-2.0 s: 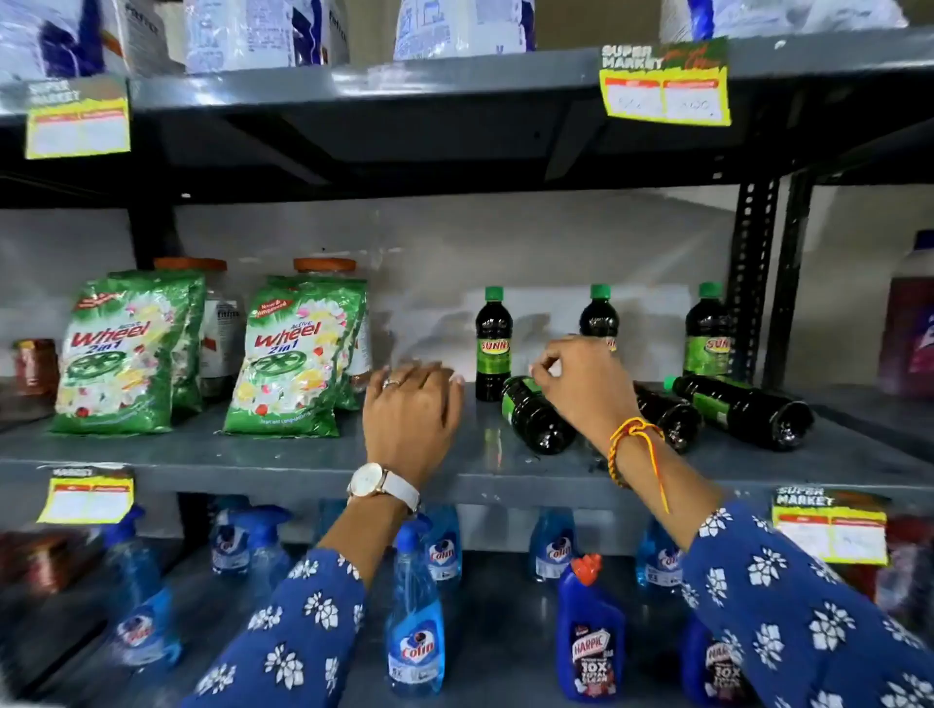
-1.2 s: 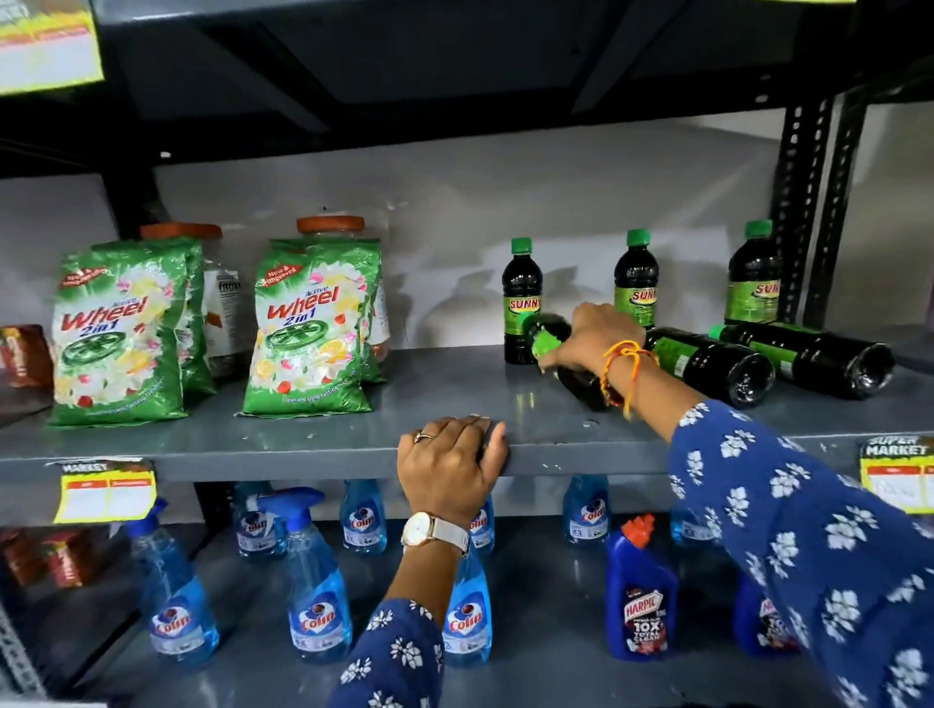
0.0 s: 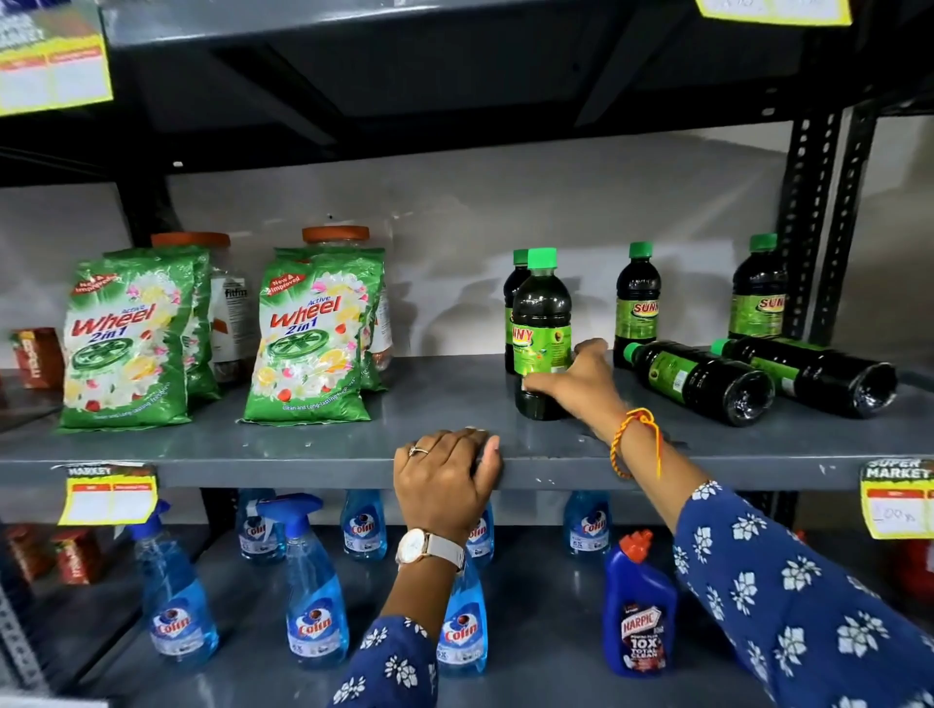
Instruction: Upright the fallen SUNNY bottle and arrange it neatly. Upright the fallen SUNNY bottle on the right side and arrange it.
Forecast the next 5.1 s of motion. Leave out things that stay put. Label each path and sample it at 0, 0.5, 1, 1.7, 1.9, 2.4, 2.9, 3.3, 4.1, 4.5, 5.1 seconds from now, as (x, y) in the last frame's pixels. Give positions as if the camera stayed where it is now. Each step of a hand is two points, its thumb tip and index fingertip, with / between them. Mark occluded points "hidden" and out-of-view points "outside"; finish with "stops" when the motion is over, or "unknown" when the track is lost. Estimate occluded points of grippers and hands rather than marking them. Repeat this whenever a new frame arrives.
dark SUNNY bottle with green cap: (702, 381) (702, 381) (702, 381) (702, 381) (702, 381) (688, 383) (681, 369) (699, 318) (687, 331) (683, 333) (679, 334)
left hand: (488, 428)/(476, 434) (486, 428)/(477, 437) (486, 427)/(475, 436) (481, 426)/(472, 437) (482, 427)/(473, 434) (738, 459)/(654, 428) (716, 462)/(651, 428) (715, 462)/(652, 428) (716, 464)/(652, 429) (716, 464)/(651, 429) (703, 450)/(652, 430)
right hand: (524, 379)/(569, 353) (521, 390)/(540, 368) (520, 397)/(534, 375) (527, 423)/(543, 392) (527, 426)/(542, 396) (686, 360)/(724, 342) (687, 378)/(719, 361) (689, 349)/(732, 334) (669, 379)/(715, 357) (672, 387)/(696, 374) (685, 392)/(690, 365)

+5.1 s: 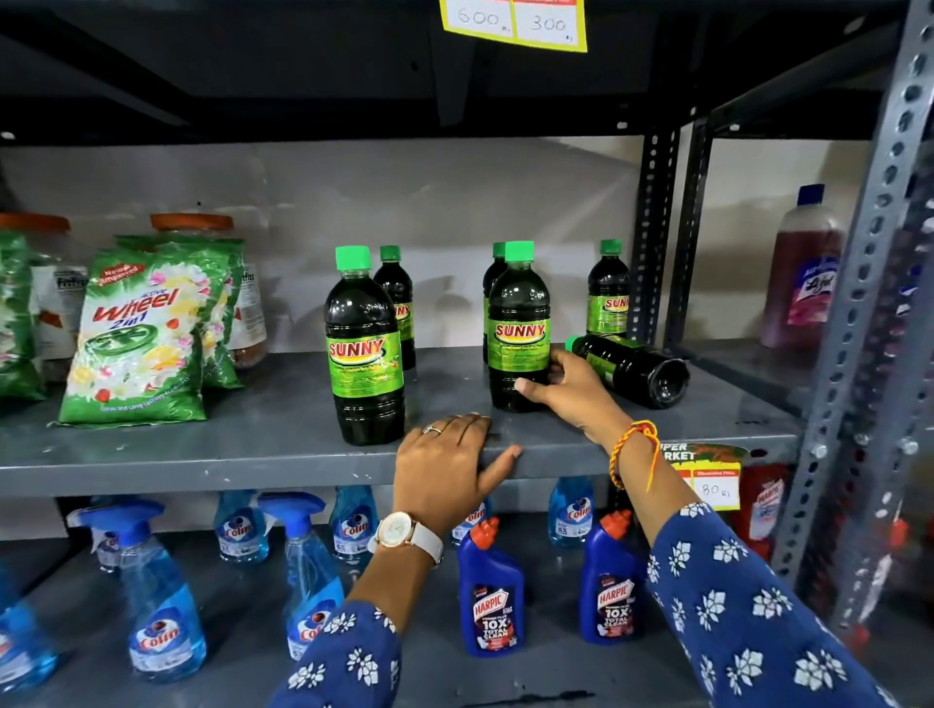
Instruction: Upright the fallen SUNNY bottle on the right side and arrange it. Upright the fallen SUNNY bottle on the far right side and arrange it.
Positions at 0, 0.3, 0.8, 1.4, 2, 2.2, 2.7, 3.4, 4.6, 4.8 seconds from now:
dark SUNNY bottle with green cap: (518, 331) (518, 331) (527, 341) (530, 346) stops
dark SUNNY bottle with green cap: (632, 369) (632, 369) (632, 369) (632, 369) (620, 369) (618, 367) (658, 326) (661, 329) (642, 327) (643, 328)
left hand: (512, 440)/(479, 422) (510, 441)/(479, 422) (515, 441)/(480, 425) (514, 442)/(479, 426) (622, 444)/(614, 416) (624, 439)/(611, 420) (623, 444)/(611, 420) (632, 449)/(610, 422) (641, 440)/(610, 422) (639, 441)/(610, 422)
right hand: (511, 386)/(523, 361) (511, 390)/(519, 367) (524, 399)/(526, 375) (525, 408)/(526, 381) (605, 367)/(646, 348) (608, 370)/(640, 344) (653, 353)/(680, 336) (642, 384)/(674, 340) (649, 383)/(652, 352) (638, 382)/(662, 350)

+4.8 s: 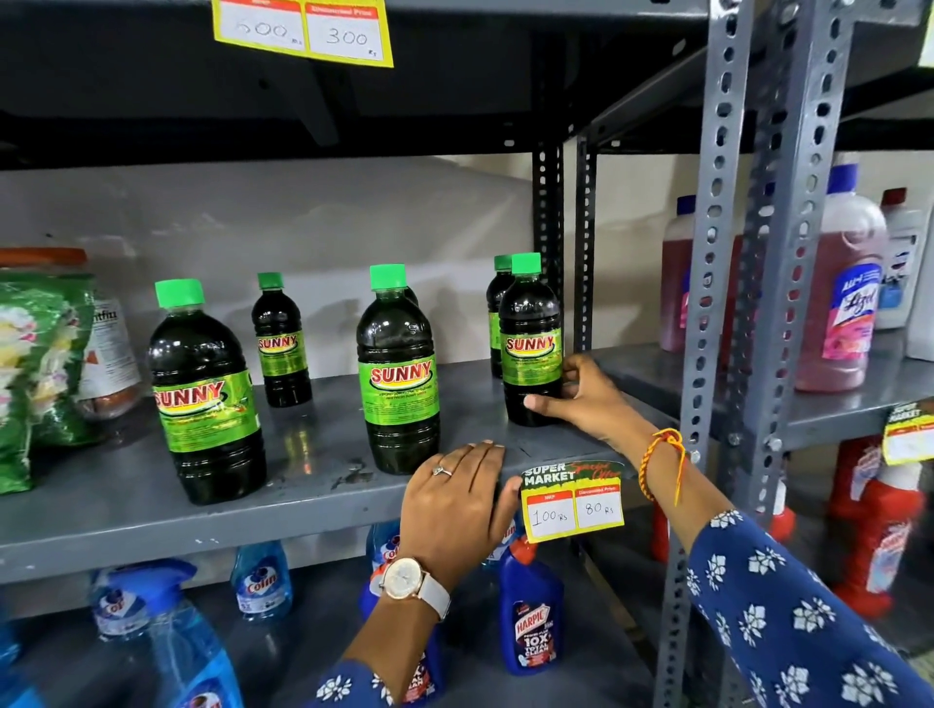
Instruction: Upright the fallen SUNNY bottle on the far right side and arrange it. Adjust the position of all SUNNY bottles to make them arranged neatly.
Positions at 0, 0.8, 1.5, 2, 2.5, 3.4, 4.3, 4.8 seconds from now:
dark SUNNY bottle with green cap: (531, 345) (548, 353) (557, 357) stops
left hand: (512, 468)/(493, 447) (505, 473)/(493, 454) (453, 478)/(455, 430) (263, 423)/(146, 422) (263, 426)/(168, 427) (235, 423)/(111, 429) (442, 409)/(351, 389) (449, 408)/(357, 391)
right hand: (523, 402)/(550, 365) (547, 426)/(558, 388) (547, 422)/(574, 365) (345, 472)/(420, 415) (354, 462)/(423, 420) (442, 412)/(503, 361) (531, 431)/(558, 385) (532, 433)/(557, 386)

